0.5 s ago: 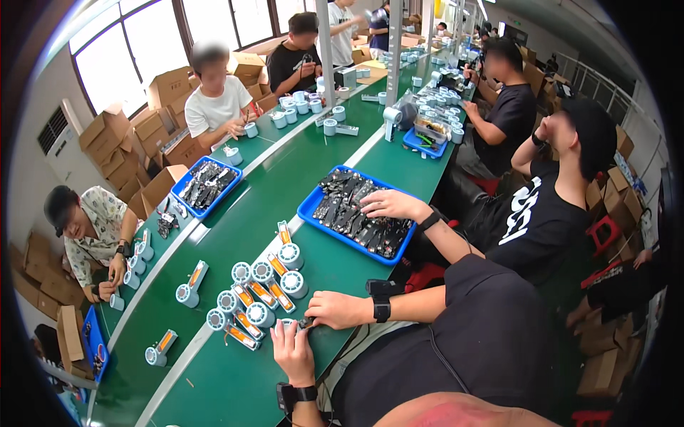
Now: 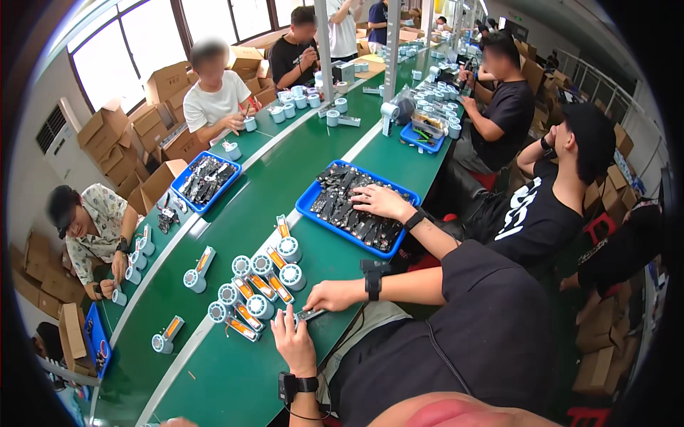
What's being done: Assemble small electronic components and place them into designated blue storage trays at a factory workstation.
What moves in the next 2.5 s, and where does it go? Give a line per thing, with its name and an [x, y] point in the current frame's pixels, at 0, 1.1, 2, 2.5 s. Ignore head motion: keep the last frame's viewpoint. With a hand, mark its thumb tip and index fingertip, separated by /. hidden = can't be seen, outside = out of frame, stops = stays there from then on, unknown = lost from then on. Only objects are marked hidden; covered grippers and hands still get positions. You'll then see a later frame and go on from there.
light blue handheld fan housing with black circuit board: [299, 318] [186, 266] [199, 265] [199, 265]
light blue handheld fan housing with orange battery: [199, 272] [199, 272] [223, 242] [290, 292]
left hand: [303, 324]/[302, 323] [196, 271]/[196, 272] [232, 246]/[215, 241] [291, 296]/[289, 276]
right hand: [315, 311]/[302, 307] [320, 292]/[325, 304] [319, 299]/[324, 307] [333, 196]/[322, 195]

